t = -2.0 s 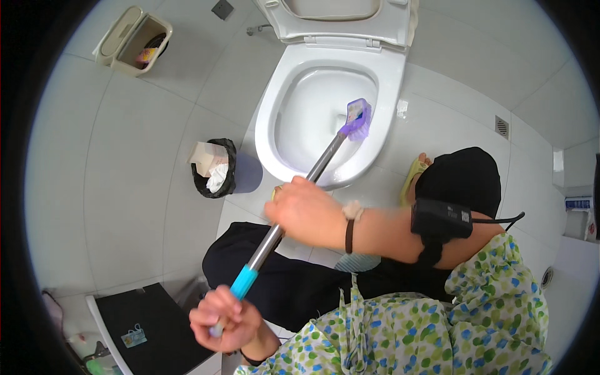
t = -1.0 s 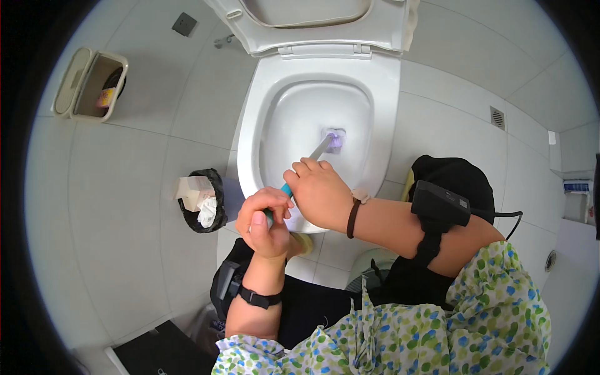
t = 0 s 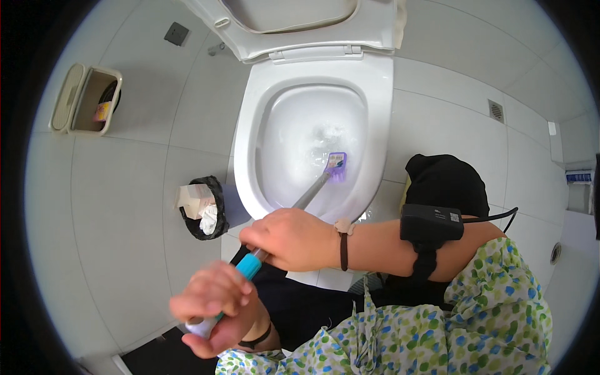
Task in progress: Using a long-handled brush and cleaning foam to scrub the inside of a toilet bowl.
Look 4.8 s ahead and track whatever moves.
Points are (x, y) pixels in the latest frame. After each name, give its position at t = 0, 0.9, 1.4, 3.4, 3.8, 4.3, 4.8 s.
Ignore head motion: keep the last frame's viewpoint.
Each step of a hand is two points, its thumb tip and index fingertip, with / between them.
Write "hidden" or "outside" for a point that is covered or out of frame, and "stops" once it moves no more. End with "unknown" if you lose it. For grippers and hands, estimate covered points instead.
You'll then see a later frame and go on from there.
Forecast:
long-handled purple toilet brush: (301, 203) (223, 270) (258, 159) (302, 145) (339, 225) (435, 220) (369, 162)
left hand: (192, 343)/(216, 313) (192, 329)/(217, 262) (242, 183)/(262, 170) (186, 171)/(209, 164) (181, 180)/(201, 173) (190, 169)/(210, 164) (216, 162)/(228, 159)
right hand: (260, 255)/(255, 245) (264, 230)/(250, 218) (289, 175)/(282, 166) (335, 160)/(322, 161) (410, 259)/(402, 263) (484, 284)/(480, 290) (388, 167)/(377, 158)

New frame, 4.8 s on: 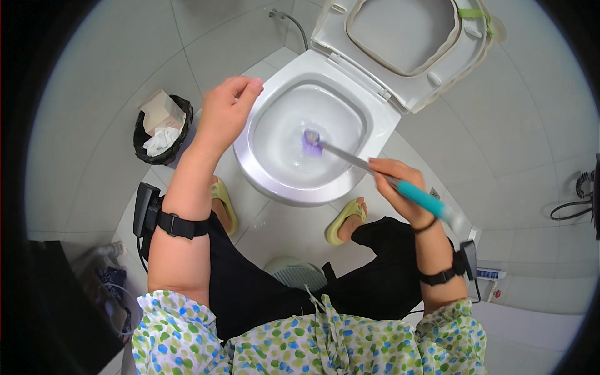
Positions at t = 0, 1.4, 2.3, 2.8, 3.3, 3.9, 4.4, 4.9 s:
long-handled purple toilet brush: (367, 167) (395, 246) (368, 209) (379, 125) (392, 185) (380, 144) (415, 157) (338, 162)
left hand: (258, 82)/(256, 90) (219, 83)/(218, 92) (245, 88)/(242, 94) (250, 88)/(243, 91) (252, 91)/(245, 94) (247, 92)/(242, 97) (244, 100)/(238, 103) (256, 97)/(250, 99)
right hand: (380, 177)/(376, 167) (425, 309)/(424, 303) (393, 234)/(387, 225) (403, 113)/(393, 120) (414, 181)/(406, 180) (403, 132)/(394, 136) (473, 142)/(455, 146) (354, 173)/(348, 168)

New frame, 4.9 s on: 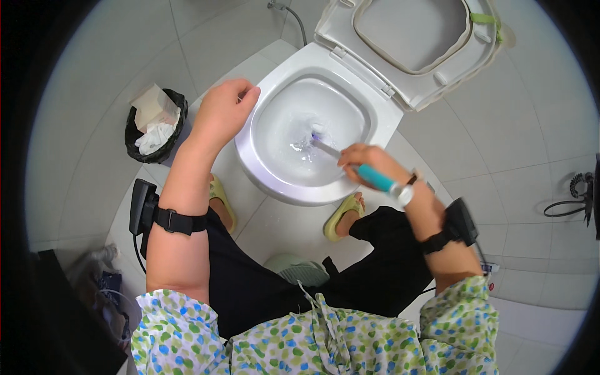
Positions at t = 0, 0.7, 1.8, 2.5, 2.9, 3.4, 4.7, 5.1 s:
long-handled purple toilet brush: (337, 155) (398, 165) (338, 203) (392, 242) (407, 174) (337, 139) (341, 82) (349, 87)
left hand: (257, 89)/(250, 92) (257, 98)/(251, 101) (227, 90)/(220, 92) (234, 114)/(224, 106) (258, 143)/(249, 117) (298, 204)/(278, 199) (394, 36)/(388, 42) (410, 46)/(405, 50)
right hand: (354, 166)/(347, 161) (421, 162)/(416, 162) (386, 250)/(380, 236) (422, 300)/(419, 295) (431, 193)/(428, 186) (343, 135)/(345, 138) (304, 95)/(305, 106) (312, 95)/(311, 104)

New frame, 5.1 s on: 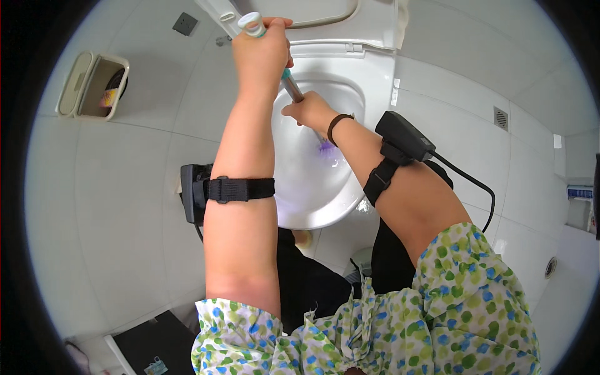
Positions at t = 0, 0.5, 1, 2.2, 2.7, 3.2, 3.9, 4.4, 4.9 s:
long-handled purple toilet brush: (294, 91) (294, 97) (274, 119) (243, 135) (247, 137) (217, 156) (255, 139) (207, 168) (211, 167)
left hand: (284, 23)/(292, 26) (277, 37)/(285, 37) (244, 74)/(255, 66) (177, 84)/(192, 68) (183, 93)/(198, 77) (130, 113)/(148, 88) (202, 103)/(214, 87) (115, 131)/(129, 107) (125, 123)/(137, 102)
right hand: (285, 111)/(294, 116) (282, 114)/(292, 119) (270, 140)/(280, 135) (251, 162)/(260, 138) (257, 166)/(267, 141) (237, 189)/(240, 159) (266, 165)/(278, 142) (226, 203)/(231, 168) (235, 200)/(236, 168)

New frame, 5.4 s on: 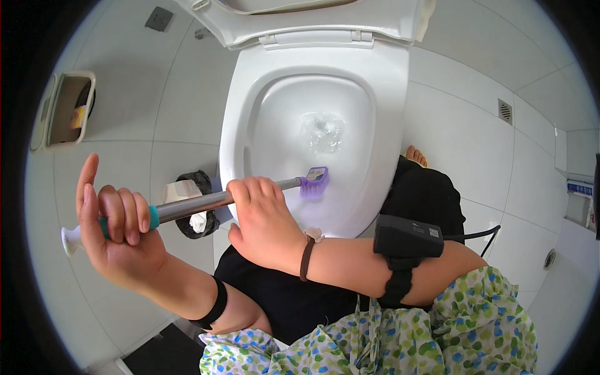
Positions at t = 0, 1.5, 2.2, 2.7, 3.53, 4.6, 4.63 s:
long-handled purple toilet brush: (211, 202) (256, 164) (249, 179) hidden hidden (273, 153) (272, 154)
left hand: (86, 192)/(95, 150) (181, 158)/(202, 151) (159, 178)/(181, 165) (162, 147)/(180, 136) (249, 107)/(289, 89) (247, 133)/(268, 161) (247, 133)/(268, 161)
right hand: (239, 223)/(234, 188) (273, 165)/(275, 156) (265, 185)/(270, 172) (247, 181)/(245, 151) (268, 160)/(285, 125) (271, 160)/(274, 145) (270, 161)/(273, 146)

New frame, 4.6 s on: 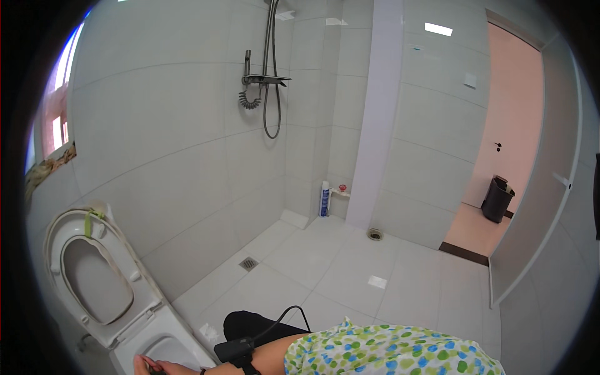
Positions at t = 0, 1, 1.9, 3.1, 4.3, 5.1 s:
long-handled purple toilet brush: (155, 369) outside outside outside outside outside
left hand: (138, 357)/(152, 366) (142, 370)/outside outside (144, 374)/outside (147, 373)/outside (140, 371)/(150, 372)
right hand: outside/(157, 374) outside outside outside outside outside

